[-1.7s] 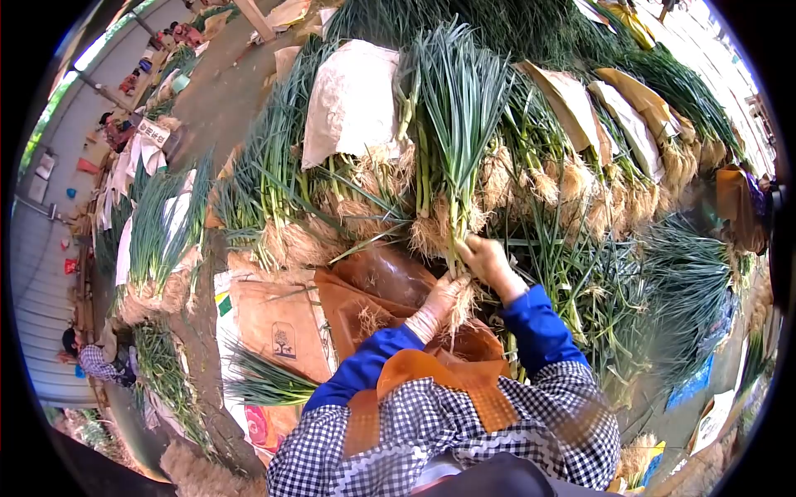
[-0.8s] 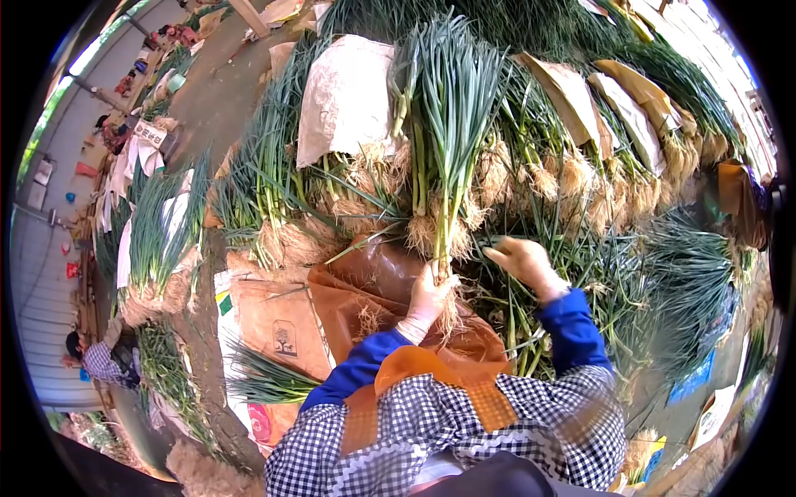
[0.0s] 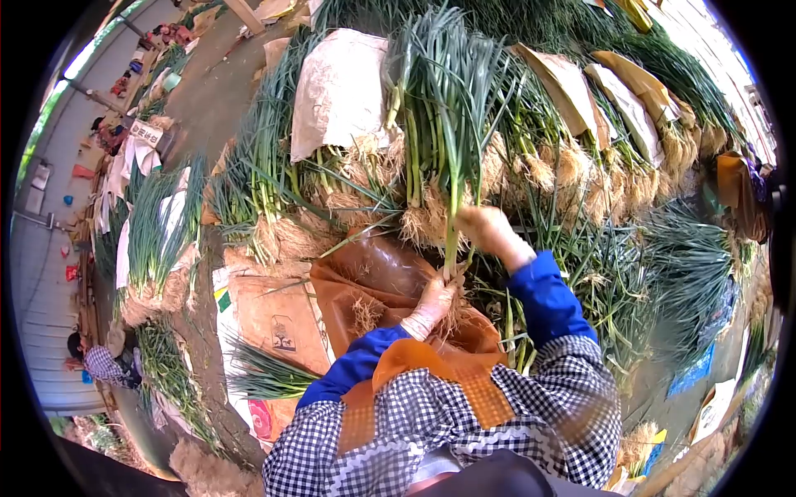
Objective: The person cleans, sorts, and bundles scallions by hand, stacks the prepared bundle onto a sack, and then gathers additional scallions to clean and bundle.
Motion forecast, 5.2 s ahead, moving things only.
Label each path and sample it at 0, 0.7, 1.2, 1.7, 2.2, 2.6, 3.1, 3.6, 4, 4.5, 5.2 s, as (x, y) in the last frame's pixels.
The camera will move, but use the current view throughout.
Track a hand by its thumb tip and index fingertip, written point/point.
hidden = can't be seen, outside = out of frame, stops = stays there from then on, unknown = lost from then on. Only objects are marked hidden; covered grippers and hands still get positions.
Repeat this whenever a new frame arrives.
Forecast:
bunch of scallions: (455, 186) (451, 182) (442, 186) (444, 194) (442, 188) (371, 173) (409, 193) (416, 204) (434, 213) (430, 202) (397, 201)
left hand: (460, 280)/(462, 270) (437, 270)/(453, 275) (433, 279)/(430, 264) (449, 291)/(440, 275) (433, 274)/(443, 272) (383, 232)/(400, 226) (460, 275)/(462, 264) (456, 280)/(454, 268) (448, 275)/(454, 271) (443, 274)/(452, 269) (423, 260)/(433, 252)
right hand: (458, 235)/(460, 227) (457, 211)/(440, 214) (509, 286)/(520, 287) (437, 235)/(453, 244) (492, 299)/(499, 297) (470, 280)/(482, 279) (459, 248)/(461, 243) (458, 233)/(473, 232) (458, 247)/(463, 254) (462, 235)/(469, 237) (467, 236)/(463, 243)

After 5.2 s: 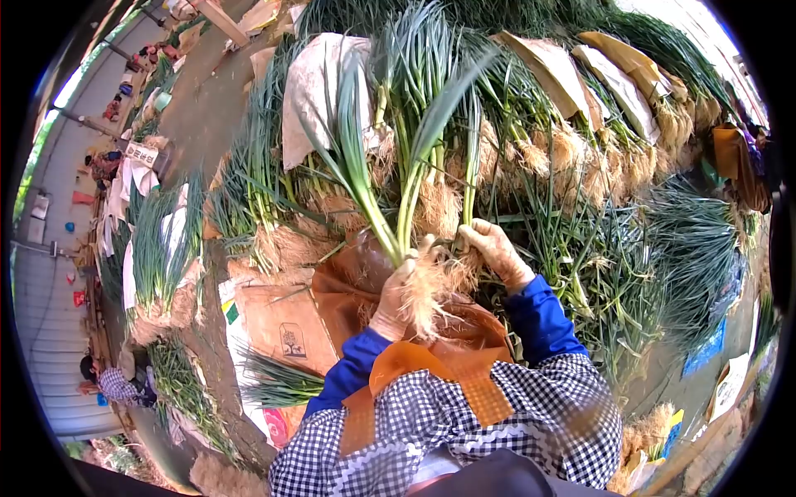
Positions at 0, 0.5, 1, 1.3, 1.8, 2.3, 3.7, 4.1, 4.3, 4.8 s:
bunch of scallions: (388, 199) (416, 199) (414, 205) (395, 219) (364, 234) (353, 243) (338, 229) (341, 226) (341, 225) (342, 234)
left hand: (420, 257)/(429, 247) (437, 273)/(454, 261) (424, 290)/(449, 274) (386, 306)/(416, 296) (330, 323)/(360, 316) (326, 325)/(360, 316) (427, 271)/(433, 256) (429, 275)/(437, 261) (419, 266)/(425, 257) (407, 272)/(423, 257)
right hand: (463, 229)/(461, 236) (451, 238)/(444, 232) (491, 223)/(507, 191) (460, 170)/(454, 173) (568, 255)/(571, 240) (524, 237)/(517, 241) (439, 227)/(443, 229) (414, 192)/(423, 186) (452, 255)/(457, 258) (419, 214)/(419, 202)

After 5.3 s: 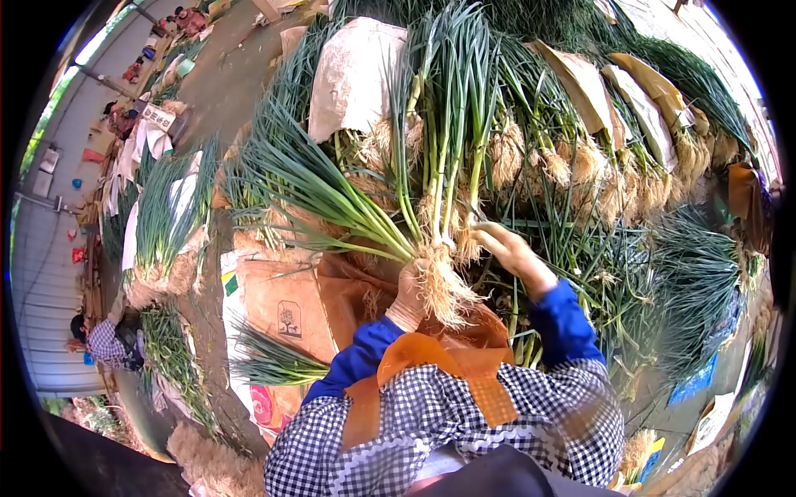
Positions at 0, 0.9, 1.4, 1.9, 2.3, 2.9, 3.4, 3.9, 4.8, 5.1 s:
bunch of scallions: (367, 214) (370, 218) (372, 221) (369, 220) (370, 222) (374, 209) (385, 212) (400, 208) (405, 208) (417, 209)
left hand: (426, 259)/(438, 247) (435, 262)/(439, 254) (431, 268)/(438, 254) (432, 262)/(437, 255) (444, 263)/(440, 250) (415, 258)/(427, 246) (426, 255)/(433, 249) (427, 262)/(447, 255) (427, 253)/(439, 246) (431, 264)/(442, 251)
right hand: (483, 241)/(480, 235) (475, 327)/(484, 325) (446, 215)/(443, 217) (468, 284)/(473, 289) (444, 256)/(455, 253) (464, 220)/(470, 216) (484, 318)/(488, 316) (466, 223)/(460, 217) (518, 276)/(527, 269) (480, 186)/(457, 192)

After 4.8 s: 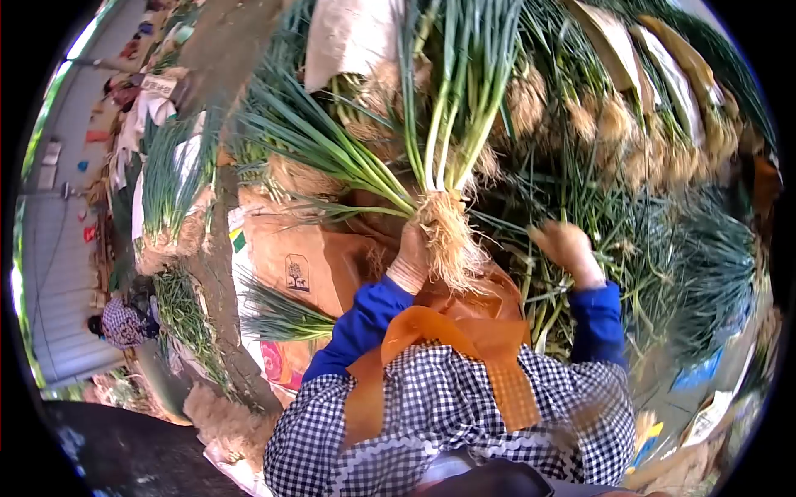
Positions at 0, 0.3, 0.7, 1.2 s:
bunch of scallions: (408, 155) (422, 157) stops
right hand: (534, 236)/(544, 229) (494, 133)/(469, 139) (517, 195)/(512, 211) (483, 240)/(485, 233)

